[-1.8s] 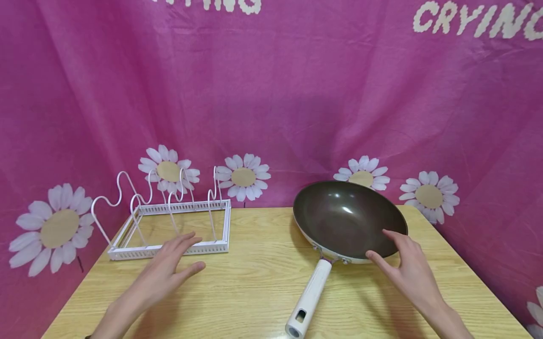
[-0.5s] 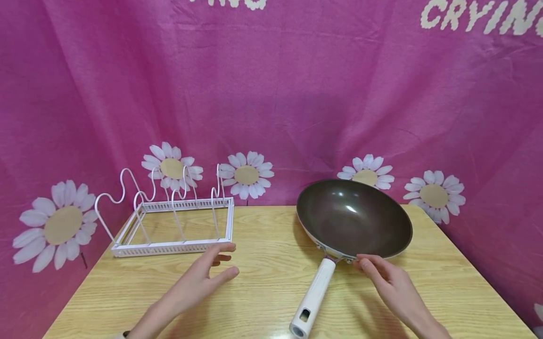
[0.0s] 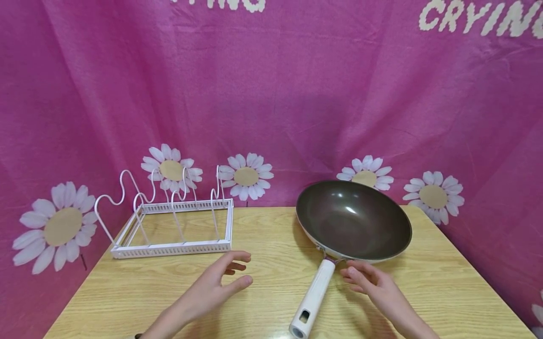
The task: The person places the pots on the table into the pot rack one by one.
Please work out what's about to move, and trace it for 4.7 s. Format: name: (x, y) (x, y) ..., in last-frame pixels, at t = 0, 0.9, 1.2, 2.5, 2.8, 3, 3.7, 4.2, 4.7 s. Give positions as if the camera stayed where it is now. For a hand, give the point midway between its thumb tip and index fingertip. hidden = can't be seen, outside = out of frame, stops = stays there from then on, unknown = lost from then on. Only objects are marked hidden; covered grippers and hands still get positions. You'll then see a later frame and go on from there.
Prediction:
left hand: (256, 262) (281, 279) (287, 282) (296, 290) (301, 295) (302, 297) (302, 301) stops
right hand: (347, 261) (339, 264) (332, 266) (311, 270) (309, 271) stops

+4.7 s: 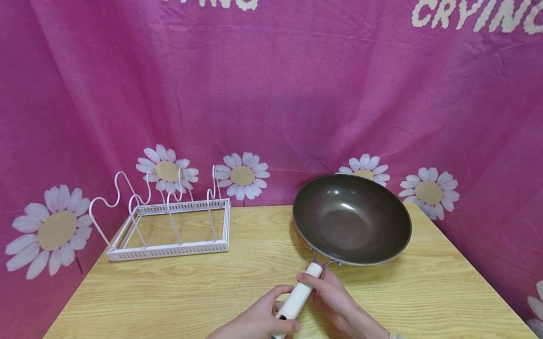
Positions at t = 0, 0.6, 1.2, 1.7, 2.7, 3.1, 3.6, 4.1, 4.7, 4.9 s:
dark wok with white exterior and handle: (350, 220) (348, 218) (346, 213) (344, 206) (334, 189) (330, 181) (324, 173) (322, 162) (314, 151) (313, 146)
left hand: (301, 301) (303, 300) (301, 302) (299, 301) (292, 298) (288, 296) (285, 296) (284, 293) (282, 288) (280, 284)
right hand: (302, 268) (305, 266) (301, 267) (300, 263) (292, 263) (288, 262) (284, 258) (282, 254) (278, 248) (276, 246)

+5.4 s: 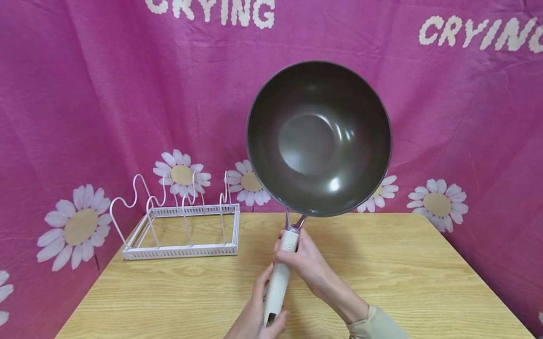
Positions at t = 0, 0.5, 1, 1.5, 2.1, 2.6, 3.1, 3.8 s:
dark wok with white exterior and handle: (317, 141) (308, 125) (289, 112) (278, 99) (256, 91) (231, 89) (222, 87) (209, 95)
left hand: (284, 282) (280, 276) (272, 276) (259, 270) (249, 269) (229, 266) (221, 266) (215, 270)
right hand: (280, 244) (272, 239) (264, 239) (253, 234) (238, 234) (220, 232) (213, 230) (202, 233)

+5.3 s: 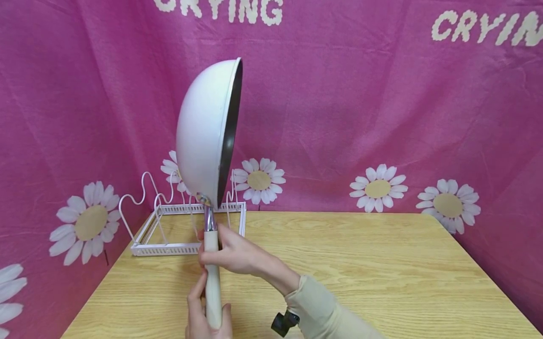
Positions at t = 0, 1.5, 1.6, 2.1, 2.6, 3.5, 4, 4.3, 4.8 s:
dark wok with white exterior and handle: (210, 133) (213, 163) (213, 165) (213, 175) (216, 183) (215, 189) stops
left hand: (222, 284) (223, 292) (223, 293) (223, 296) (223, 300) (220, 303) (221, 303) (226, 301) (227, 302)
right hand: (206, 248) (210, 261) (210, 261) (211, 265) (211, 264) (211, 276) (210, 273) (213, 273) (218, 271)

